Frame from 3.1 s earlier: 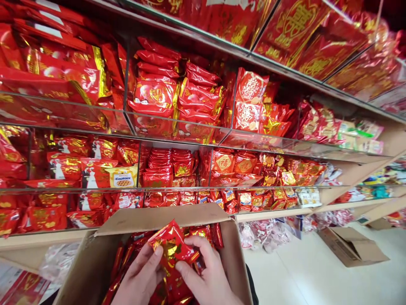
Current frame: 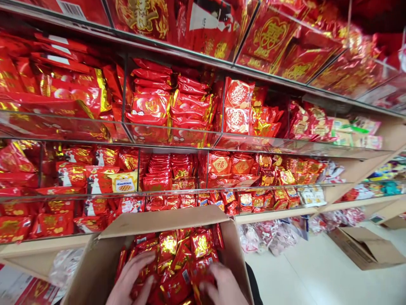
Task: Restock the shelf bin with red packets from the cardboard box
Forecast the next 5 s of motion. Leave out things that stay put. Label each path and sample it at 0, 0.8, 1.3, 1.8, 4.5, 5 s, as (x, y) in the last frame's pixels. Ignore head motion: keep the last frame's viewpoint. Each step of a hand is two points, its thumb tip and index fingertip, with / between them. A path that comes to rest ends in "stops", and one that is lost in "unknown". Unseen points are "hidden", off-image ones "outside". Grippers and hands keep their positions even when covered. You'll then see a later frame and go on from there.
stack of red and gold packets: hidden (181, 270) (176, 274) (181, 263) (166, 273) (184, 257)
left hand: (151, 275)/(156, 256) (179, 271)/(180, 260) unknown
right hand: (205, 281)/(202, 278) (191, 254)/(190, 264) (190, 252)/(189, 267) (199, 243)/(194, 256) (178, 251)/(172, 244) (199, 238)/(195, 250)

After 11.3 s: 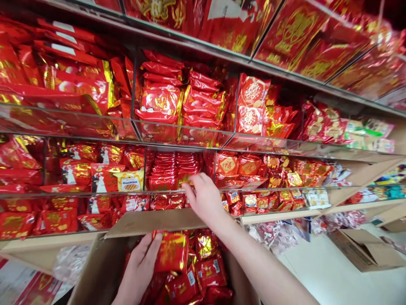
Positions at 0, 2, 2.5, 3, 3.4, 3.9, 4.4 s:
red and gold snack packet: hidden hidden hidden (170, 289) (188, 266) (191, 271) (191, 251)
right hand: (184, 186)/(186, 183) (189, 183)/(193, 170) (171, 274)/(171, 262) (180, 300)/(178, 285) (196, 244)/(198, 259) (210, 241)/(199, 247) (200, 250)/(194, 239)

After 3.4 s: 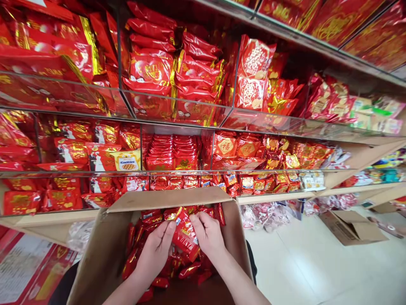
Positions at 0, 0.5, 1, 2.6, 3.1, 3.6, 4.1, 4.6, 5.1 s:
red and gold snack packet: (185, 234) (188, 237) (187, 221) hidden hidden hidden hidden hidden hidden
red and gold snack packet: hidden hidden hidden hidden hidden (153, 243) (172, 229) (177, 220) (182, 236)
red and gold snack packet: hidden hidden hidden hidden hidden hidden hidden (164, 254) (161, 279)
left hand: (178, 223)/(177, 238) (178, 224)/(179, 232) (185, 240)/(189, 220) unknown
right hand: (193, 216)/(194, 229) (205, 213)/(195, 218) (196, 220)/(190, 212) (192, 163)/(190, 154) (168, 240)/(166, 236) (164, 231)/(162, 228) (185, 216)/(184, 220) (198, 213)/(192, 211) (192, 220)/(189, 212)

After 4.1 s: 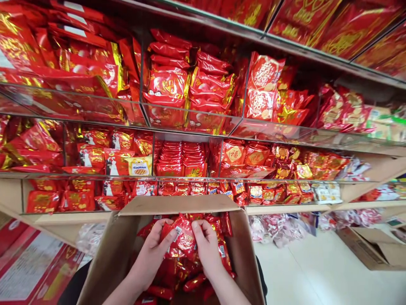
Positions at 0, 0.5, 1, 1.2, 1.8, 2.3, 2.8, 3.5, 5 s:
red and gold snack packet: (180, 236) (185, 227) (190, 244) (189, 240) (209, 159) hidden hidden hidden hidden
red and gold snack packet: hidden (171, 261) (169, 288) (171, 284) (174, 262) (176, 246) (178, 232) (195, 221) hidden
left hand: (175, 229)/(174, 222) (168, 226)/(176, 229) (179, 259)/(183, 236) (183, 251)/(189, 251) unknown
right hand: (194, 224)/(192, 227) (207, 221)/(201, 219) (200, 228)/(197, 220) (202, 223)/(204, 215) (214, 169)/(214, 150) (196, 160)/(199, 157) (185, 232)/(191, 214) (210, 233)/(205, 223) (200, 148)/(200, 146)

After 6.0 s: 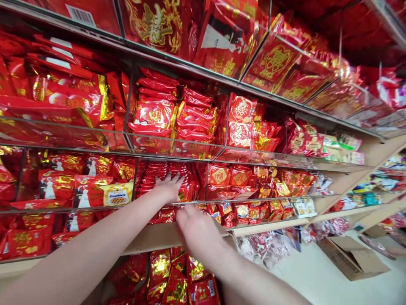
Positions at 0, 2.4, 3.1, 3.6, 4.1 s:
red and gold snack packet: hidden (180, 284) (174, 299) (174, 295) (173, 290)
left hand: (180, 199)/(185, 179) (175, 290)/(172, 272) unknown
right hand: (182, 224)/(177, 222) (193, 277)/(191, 279) (189, 271)/(185, 287) unknown

